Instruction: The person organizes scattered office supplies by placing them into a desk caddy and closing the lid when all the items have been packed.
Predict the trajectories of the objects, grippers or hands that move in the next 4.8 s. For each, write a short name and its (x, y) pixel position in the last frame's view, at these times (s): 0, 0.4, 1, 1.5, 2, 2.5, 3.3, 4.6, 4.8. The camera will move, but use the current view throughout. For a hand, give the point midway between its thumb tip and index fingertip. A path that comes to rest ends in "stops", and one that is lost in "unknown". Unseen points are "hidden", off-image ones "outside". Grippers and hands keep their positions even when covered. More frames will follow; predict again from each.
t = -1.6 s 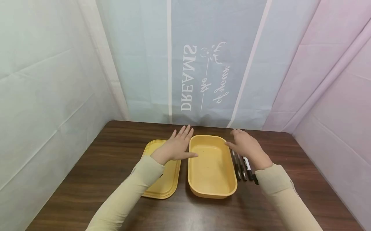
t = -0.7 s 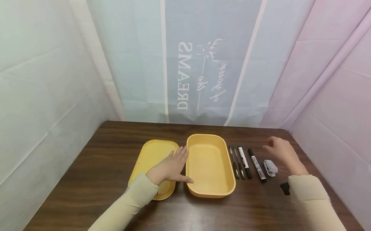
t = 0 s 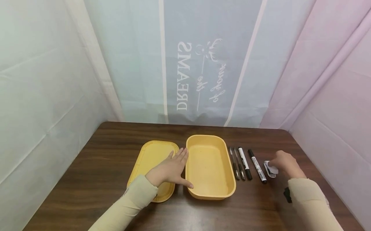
small white stapler: (271, 169) (271, 169) (272, 171) (274, 168) (275, 166) (276, 167) (273, 163) (249, 146) (244, 147)
right hand: (279, 165) (275, 164) (275, 166) (277, 167) (278, 165) (278, 166) (277, 160) (252, 144) (248, 143)

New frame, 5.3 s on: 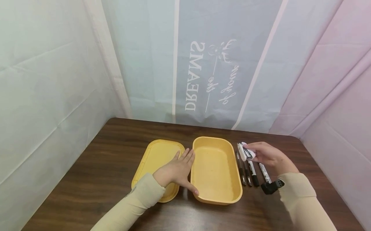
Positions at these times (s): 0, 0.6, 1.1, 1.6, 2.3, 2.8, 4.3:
small white stapler: (245, 151) (238, 151) (227, 153) (214, 155) (211, 157) stops
right hand: (248, 149) (239, 148) (226, 153) (215, 156) (213, 157) (212, 156) (214, 153)

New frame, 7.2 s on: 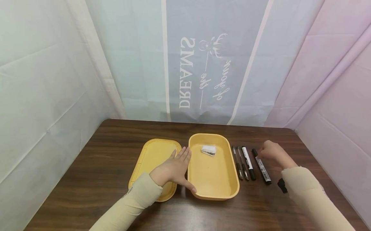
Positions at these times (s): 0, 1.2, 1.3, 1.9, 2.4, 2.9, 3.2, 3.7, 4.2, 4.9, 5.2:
white marker with black cap: (262, 167) (262, 167) (262, 167) (262, 167) (261, 166) (263, 165) (263, 165) (259, 163) (257, 158) (253, 152) (249, 149)
right hand: (266, 159) (267, 166) (266, 166) (266, 165) (266, 164) (267, 160) (267, 160) (264, 161) (261, 156) (256, 149) (252, 146)

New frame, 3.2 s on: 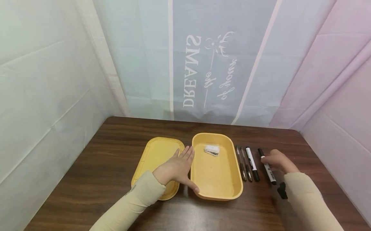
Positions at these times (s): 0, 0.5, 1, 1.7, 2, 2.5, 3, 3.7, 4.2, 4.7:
white marker with black cap: (267, 166) (263, 164) (262, 159) (258, 152) (254, 149) (248, 147) (240, 147) (228, 148) (218, 149) (208, 155)
right hand: (272, 162) (269, 163) (265, 157) (261, 150) (257, 147) (250, 144) (243, 144) (228, 146) (218, 148) (208, 154)

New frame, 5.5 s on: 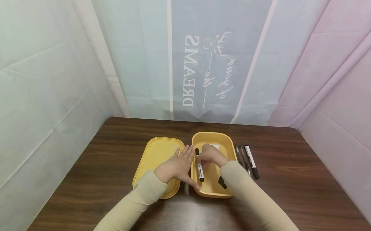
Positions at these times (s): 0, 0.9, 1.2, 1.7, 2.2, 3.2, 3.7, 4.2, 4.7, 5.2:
right hand: (202, 164) (200, 168) (200, 168) (201, 166) (201, 162) (212, 150) (230, 144) (243, 143) (249, 148) (259, 151)

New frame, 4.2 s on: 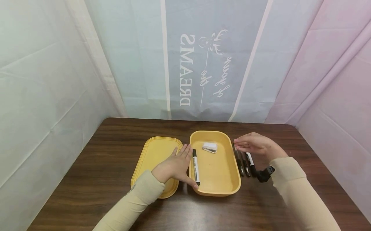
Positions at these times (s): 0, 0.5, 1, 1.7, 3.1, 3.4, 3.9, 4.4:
right hand: (239, 143) (246, 147) (256, 151) (254, 156) stops

